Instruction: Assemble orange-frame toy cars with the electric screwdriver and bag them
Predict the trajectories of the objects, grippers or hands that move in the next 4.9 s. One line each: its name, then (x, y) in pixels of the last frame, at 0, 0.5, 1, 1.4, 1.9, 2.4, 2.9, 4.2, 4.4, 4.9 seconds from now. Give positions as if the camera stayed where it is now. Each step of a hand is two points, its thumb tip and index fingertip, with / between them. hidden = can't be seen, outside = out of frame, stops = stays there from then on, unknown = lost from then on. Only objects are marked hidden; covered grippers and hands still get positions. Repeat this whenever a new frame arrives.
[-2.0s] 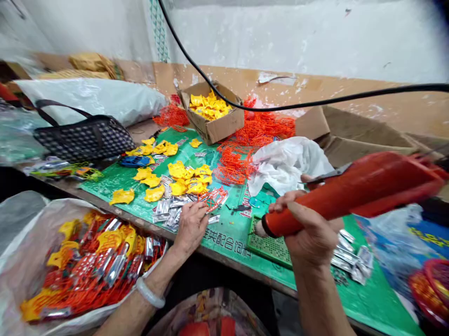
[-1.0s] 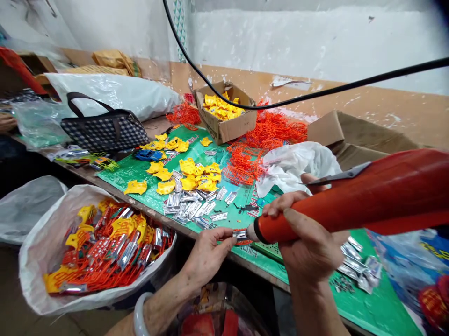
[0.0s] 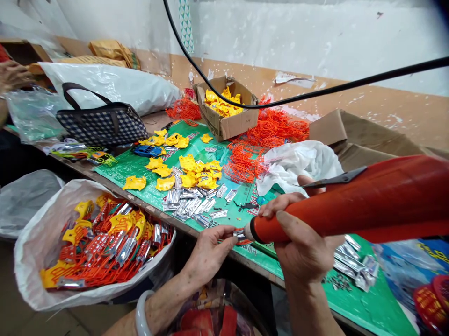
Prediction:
red electric screwdriver: (354, 203) (347, 212) (369, 239) (396, 213) (358, 190) (339, 187) (397, 147) stops
left hand: (239, 238)/(247, 236) (242, 241)/(247, 237) (239, 242)/(244, 241) (236, 244)/(241, 243) (231, 279)/(250, 268) (228, 294)/(240, 282) (230, 282)/(240, 272) (237, 275)/(245, 265) (238, 275)/(247, 269) (239, 278)/(250, 273)
right hand: (277, 207)/(296, 199) (268, 215)/(281, 203) (262, 218)/(274, 196) (297, 205)/(308, 204) (298, 196)/(308, 191) (293, 191)/(301, 186) (260, 264)/(248, 252) (257, 261)/(246, 264) (261, 263)/(248, 265) (257, 263)/(248, 261)

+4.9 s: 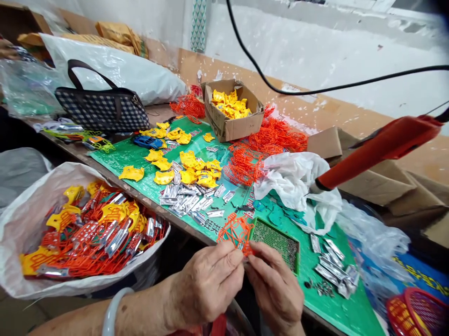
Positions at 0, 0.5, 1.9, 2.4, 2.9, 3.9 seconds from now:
red electric screwdriver: (375, 152) (375, 152) (375, 152) (347, 151) (318, 141) (363, 207)
orange toy car frame: (236, 234) (239, 238) (240, 254) (246, 258) (245, 257) (243, 255)
left hand: (238, 275)/(247, 272) (239, 271)/(250, 271) (234, 238)/(231, 253) (238, 238)/(235, 252) unknown
right hand: (253, 263)/(245, 260) (252, 263)/(257, 254) (358, 216)/(440, 205) (326, 158)/(351, 147) (297, 142)/(303, 139) (299, 213)/(316, 185)

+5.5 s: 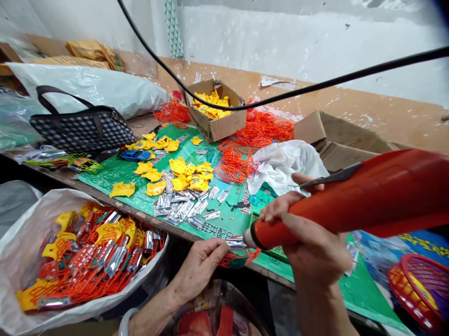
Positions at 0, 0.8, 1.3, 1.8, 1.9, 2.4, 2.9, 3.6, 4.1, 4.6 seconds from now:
red electric screwdriver: (354, 201) (318, 157) (329, 139) stops
orange toy car frame: (239, 255) (230, 258) (194, 240) (197, 240) (201, 237) (218, 227) (239, 244) (239, 246) (242, 239) (246, 243)
small chrome side piece: hidden hidden hidden (217, 209) (219, 230) (228, 246) hidden hidden hidden hidden
left hand: (229, 246)/(231, 261) (217, 254)/(224, 246) (183, 237)/(191, 229) (197, 236)/(199, 224) (203, 237)/(206, 224) (223, 249)/(234, 247) (234, 283)/(259, 270) (232, 282)/(251, 285) (221, 259)/(229, 256) (226, 259)/(238, 261)
right hand: (282, 211)/(295, 184) (269, 189)/(326, 166) (213, 217)/(210, 220) (216, 214)/(214, 210) (213, 227)/(215, 218) (229, 253)/(227, 248) (255, 271)/(253, 264) (251, 268)/(245, 259) (255, 265)/(252, 254) (255, 269)/(258, 258)

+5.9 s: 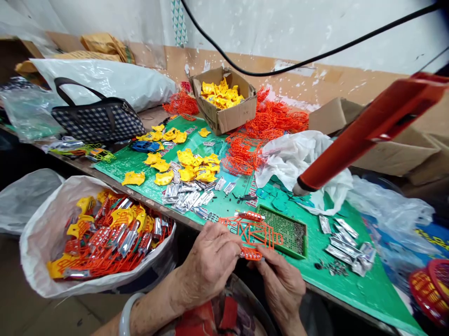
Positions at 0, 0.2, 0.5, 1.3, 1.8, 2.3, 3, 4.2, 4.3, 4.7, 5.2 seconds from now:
red electric screwdriver: (368, 133) (368, 133) (368, 133) (368, 133) (368, 133) (368, 133) (344, 183) (343, 197) (343, 197) (341, 197) (396, 192)
orange toy car frame: (249, 234) (245, 235) (245, 238) (255, 241) (248, 252) (240, 262) (239, 248) stops
small chrome side piece: hidden hidden hidden hidden (254, 265) (245, 251) (241, 240) (245, 238) (245, 239) (245, 236) (247, 235)
left hand: (236, 250)/(242, 260) (236, 251)/(240, 260) (237, 254)/(242, 260) (240, 257)/(249, 260) (246, 272)/(252, 286) (249, 258)/(256, 263) (245, 245)/(251, 240) (249, 245)/(255, 238) (249, 246)/(255, 239) (252, 242)/(257, 237) (254, 244)/(259, 236)
right hand: (256, 260)/(254, 251) (252, 258)/(252, 251) (250, 260)/(252, 256) (256, 263)/(256, 259) (251, 268)/(243, 270) (356, 154)/(406, 125) (296, 195)/(304, 179) (293, 201)/(300, 204) (294, 201)/(300, 203) (291, 203)/(298, 202) (317, 199)/(334, 184)

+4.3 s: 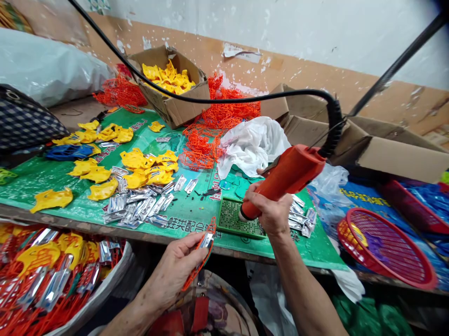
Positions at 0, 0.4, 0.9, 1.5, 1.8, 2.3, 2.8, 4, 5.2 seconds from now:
red electric screwdriver: (282, 182) (280, 182) (311, 173) hidden hidden hidden hidden (280, 185) hidden
orange toy car frame: (202, 253) (201, 253) (203, 253) (200, 252) (200, 253) (201, 253) (201, 256) (202, 241) (207, 245)
small chrome side piece: (206, 241) (206, 239) (207, 237) (205, 238) (206, 238) (206, 239) (206, 242) (199, 229) (207, 235)
left hand: (210, 248)/(217, 237) (212, 244)/(218, 235) (214, 245)/(221, 233) (214, 247)/(221, 237) (216, 246)/(220, 239) (216, 247)/(221, 240) (216, 248)/(222, 240) (207, 228)/(206, 224) (211, 229)/(211, 235)
right hand: (247, 192)/(253, 193) (245, 194)/(251, 192) (261, 188)/(274, 171) (235, 207)/(252, 173) (225, 212)/(246, 177) (229, 213)/(248, 176) (227, 223)/(235, 211) (244, 196)/(251, 194) (233, 213)/(245, 201)

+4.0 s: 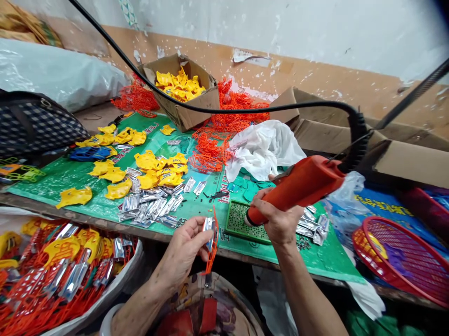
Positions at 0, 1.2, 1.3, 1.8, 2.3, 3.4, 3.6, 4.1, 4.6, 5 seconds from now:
red electric screwdriver: (295, 189) hidden hidden hidden hidden (307, 171) (321, 151) (279, 100) stops
orange toy car frame: (212, 243) (216, 246) (216, 247) (214, 250) (213, 254) (208, 245) (204, 246) (176, 253) (173, 253) (169, 257)
small chrome side piece: (208, 231) (216, 236) (216, 236) (216, 238) (217, 239) (199, 239) (192, 246) (161, 262) (159, 262) (154, 268)
left hand: (217, 230)/(216, 226) (221, 231)/(221, 237) (221, 232)/(222, 237) (219, 235)/(220, 237) (221, 237)/(218, 241) (203, 234)/(202, 231) (196, 243)/(202, 223) (172, 238)/(177, 224) (172, 237)/(179, 220) (168, 244)/(174, 219)
right hand: (254, 199)/(262, 197) (247, 216)/(259, 204) (239, 217)/(254, 203) (227, 222)/(237, 211) (220, 229)/(224, 226) (275, 173)/(286, 174) (267, 178)/(324, 153) (170, 185)/(172, 182) (195, 192)/(198, 190) (198, 218)/(198, 202)

